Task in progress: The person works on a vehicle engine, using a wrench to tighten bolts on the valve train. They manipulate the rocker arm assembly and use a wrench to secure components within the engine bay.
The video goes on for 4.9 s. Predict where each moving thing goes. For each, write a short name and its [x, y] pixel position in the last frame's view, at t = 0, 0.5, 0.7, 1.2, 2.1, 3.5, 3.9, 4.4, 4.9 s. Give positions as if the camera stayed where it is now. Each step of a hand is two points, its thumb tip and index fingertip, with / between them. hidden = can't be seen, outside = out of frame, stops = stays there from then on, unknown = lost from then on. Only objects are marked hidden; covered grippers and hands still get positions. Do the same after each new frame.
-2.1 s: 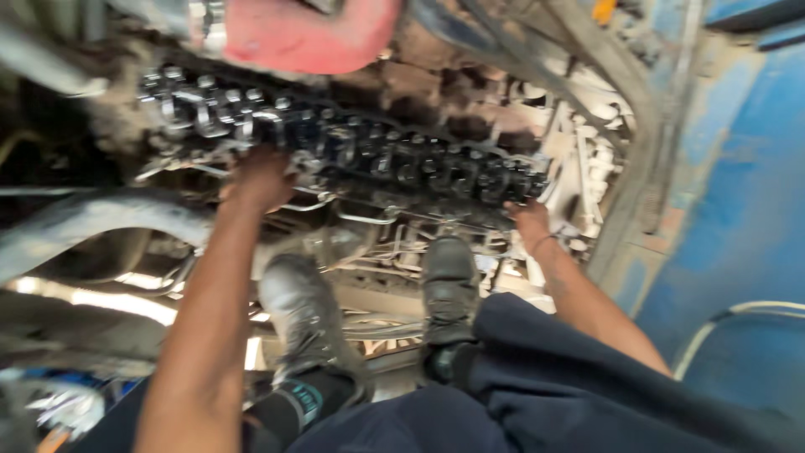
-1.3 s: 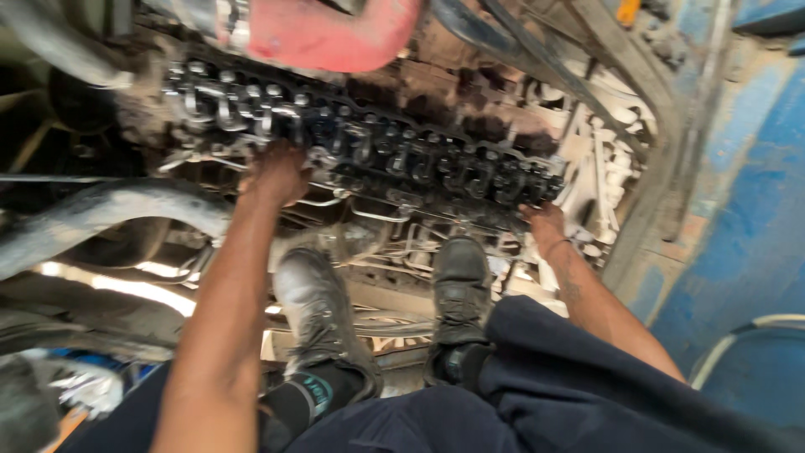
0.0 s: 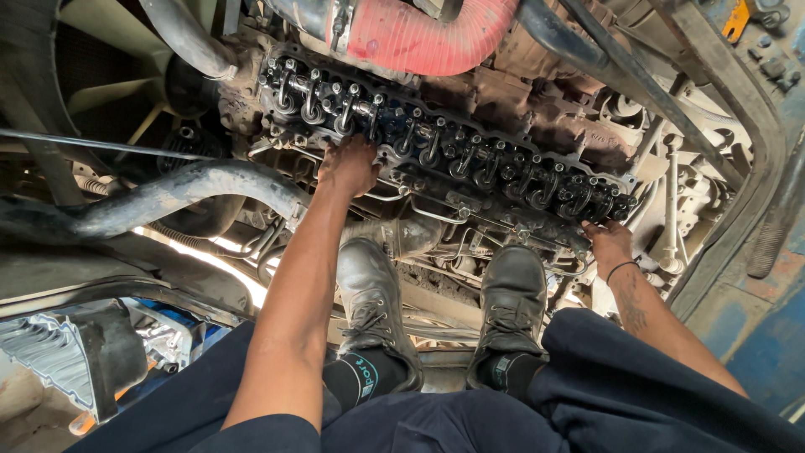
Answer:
right hand: [584, 223]/[598, 222] [584, 224]/[593, 222] [584, 223]/[598, 223] [581, 224]/[585, 226] [575, 224]/[593, 226] [573, 225]/[586, 228] [573, 226]/[580, 229] [573, 225]/[586, 226] [573, 225]/[588, 226]

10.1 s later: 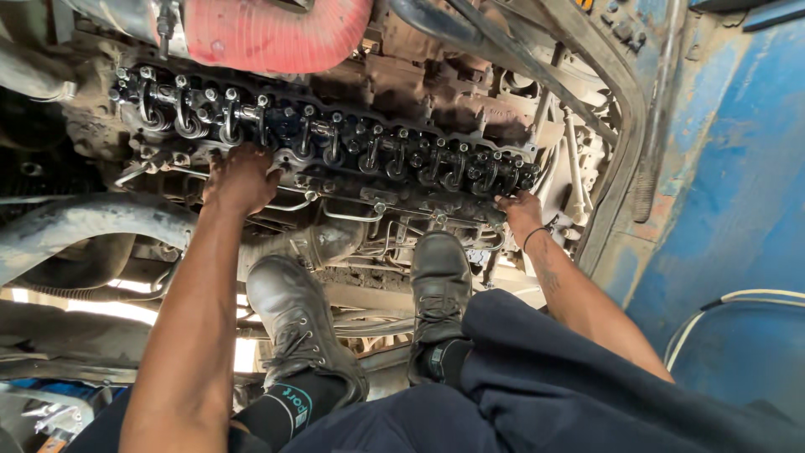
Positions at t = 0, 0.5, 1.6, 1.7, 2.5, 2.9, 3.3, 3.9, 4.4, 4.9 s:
right hand: [497, 197]/[503, 201] [497, 194]/[506, 193] [511, 192]/[526, 190] [511, 193]/[525, 190] [511, 193]/[521, 192] stops

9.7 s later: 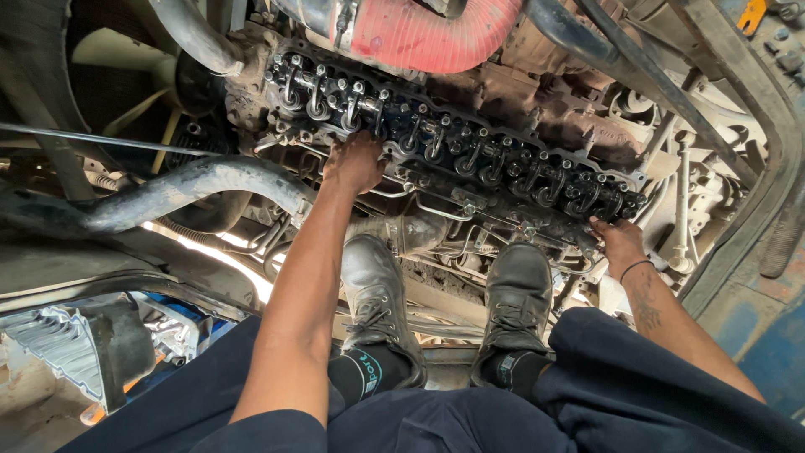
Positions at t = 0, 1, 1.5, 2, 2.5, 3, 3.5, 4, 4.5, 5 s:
left hand: [382, 164]/[376, 149] [375, 161]/[367, 145] [375, 160]/[368, 145] [375, 162]/[367, 147] [376, 163]/[371, 147] [387, 162]/[380, 149] [383, 155]/[379, 149] [292, 102]/[282, 98] stops
right hand: [592, 219]/[595, 223] [580, 220]/[585, 222] [579, 220]/[584, 223] [580, 219]/[591, 223] [583, 220]/[589, 221] [589, 212]/[597, 223] [580, 208]/[593, 222] [584, 215]/[593, 234] stops

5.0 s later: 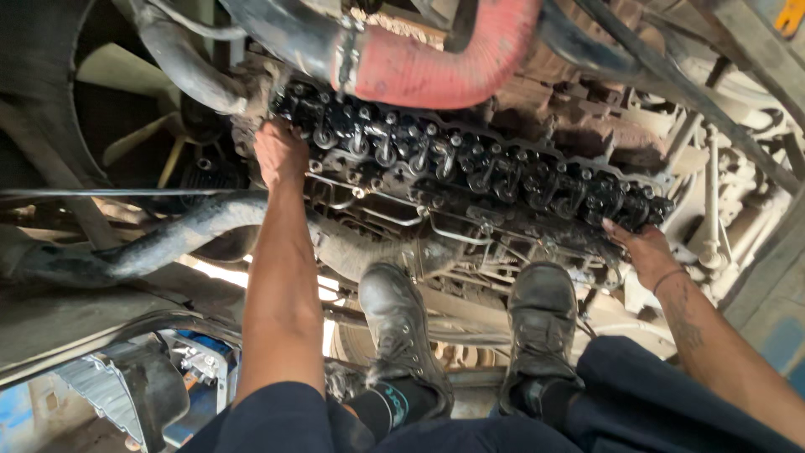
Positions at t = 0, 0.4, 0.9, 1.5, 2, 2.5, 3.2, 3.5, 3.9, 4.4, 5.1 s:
left hand: [297, 128]/[288, 129] [324, 134]/[311, 127] [311, 135]/[300, 134] [311, 134]/[300, 138] [316, 135]/[303, 140] [312, 136]/[300, 138] [327, 152]/[311, 134] [330, 159]/[304, 133] [355, 164]/[334, 146] [369, 173]/[346, 158] [373, 182]/[357, 175]
right hand: [608, 224]/[618, 238] [592, 231]/[597, 230] [600, 229]/[607, 228] [597, 227]/[602, 228] [598, 231]/[604, 234] [596, 230]/[602, 230] [600, 226]/[607, 237] [602, 225]/[609, 236] [599, 225]/[605, 231] [600, 219]/[604, 229] [609, 231]/[620, 238]

